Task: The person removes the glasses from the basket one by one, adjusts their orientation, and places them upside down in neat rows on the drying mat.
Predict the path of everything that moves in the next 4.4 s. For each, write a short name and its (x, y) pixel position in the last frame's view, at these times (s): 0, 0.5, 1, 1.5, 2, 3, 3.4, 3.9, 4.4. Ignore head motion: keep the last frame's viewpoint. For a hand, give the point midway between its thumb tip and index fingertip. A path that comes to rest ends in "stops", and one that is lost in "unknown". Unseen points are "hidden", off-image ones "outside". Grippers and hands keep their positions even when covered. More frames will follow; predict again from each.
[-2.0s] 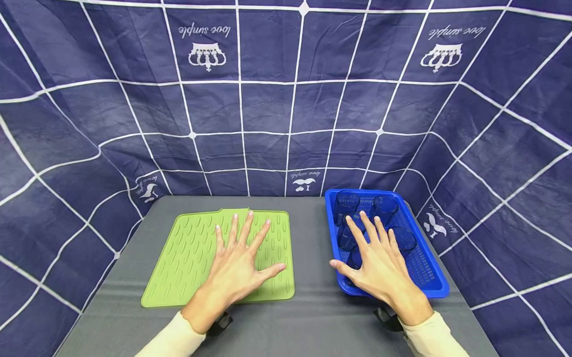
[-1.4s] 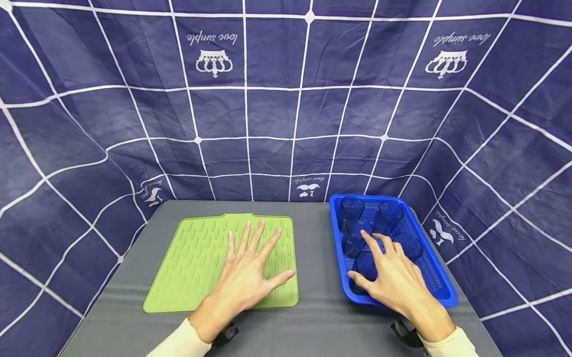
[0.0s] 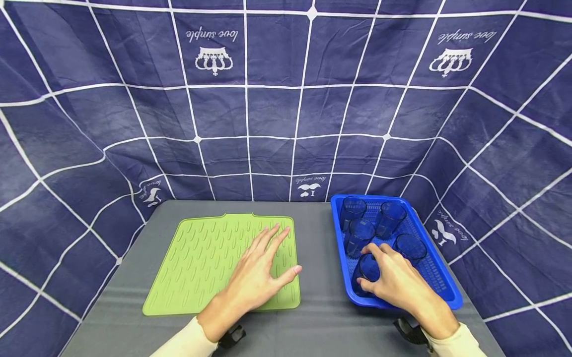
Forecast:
dark blue-tinted drinking glass: (366, 273) (370, 269) (372, 259) (373, 248) (366, 240) (339, 235) (328, 236) (317, 237) (307, 238)
left hand: (292, 250) (294, 247) (289, 241) (287, 234) (290, 230) (304, 232) (306, 234) (302, 235) (295, 236)
right hand: (357, 272) (363, 265) (368, 253) (371, 242) (367, 233) (347, 228) (339, 229) (333, 231) (324, 231)

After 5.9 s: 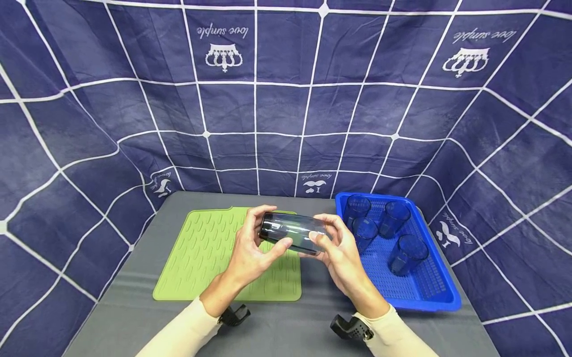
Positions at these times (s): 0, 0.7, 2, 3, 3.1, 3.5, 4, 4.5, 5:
dark blue-tinted drinking glass: (292, 232) (284, 224) (275, 224) (263, 221) (261, 220) (249, 216) (236, 212) (230, 210) (226, 209)
left hand: (279, 226) (267, 213) (259, 211) (249, 208) (247, 209) (236, 205) (223, 202) (217, 200) (214, 199)
right hand: (310, 229) (300, 223) (287, 232) (293, 238) (295, 238) (301, 234) (314, 230) (322, 227) (331, 226)

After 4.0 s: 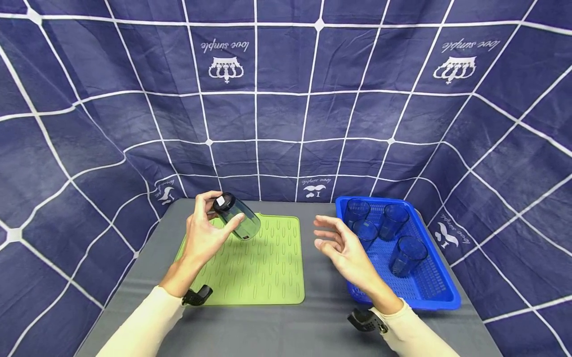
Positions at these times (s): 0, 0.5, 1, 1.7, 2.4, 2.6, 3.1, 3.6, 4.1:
dark blue-tinted drinking glass: (237, 216) (231, 214) (227, 214) (224, 213) (217, 213) (214, 213) (209, 215) (207, 217) (204, 220)
left hand: (224, 206) (218, 205) (215, 204) (211, 203) (205, 204) (204, 204) (198, 206) (196, 208) (193, 210)
right hand: (313, 232) (321, 229) (329, 228) (339, 222) (345, 220) (347, 219) (354, 217) (358, 216) (361, 216)

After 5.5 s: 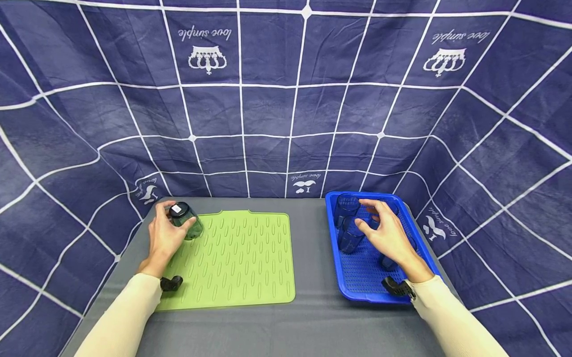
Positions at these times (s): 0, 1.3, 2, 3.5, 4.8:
right hand: (358, 213) (353, 217) (348, 221) (342, 228) (346, 231)

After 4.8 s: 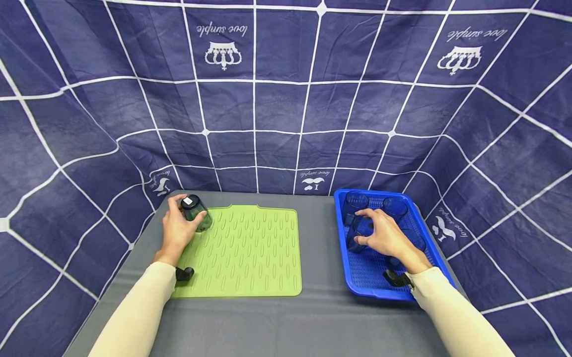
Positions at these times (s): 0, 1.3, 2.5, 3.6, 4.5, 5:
dark blue-tinted drinking glass: (359, 233) (360, 232) (361, 226) (363, 220) (356, 218) (353, 218)
right hand: (355, 228) (354, 228) (357, 222) (357, 215) (350, 213) (349, 213)

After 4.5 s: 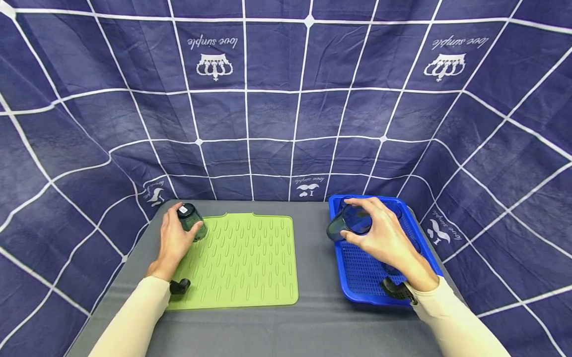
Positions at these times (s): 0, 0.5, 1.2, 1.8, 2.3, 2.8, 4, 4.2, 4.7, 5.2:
dark blue-tinted drinking glass: (349, 223) (345, 223) (336, 223) (325, 225) (316, 227) (309, 228) (296, 233) (293, 234) (286, 236) (283, 236)
left hand: (182, 215) (190, 210) (212, 210) (230, 215) (243, 220) (253, 225) (277, 236) (280, 237) stops
right hand: (343, 218) (341, 218) (332, 218) (324, 221) (317, 224) (312, 226) (305, 229) (304, 230) stops

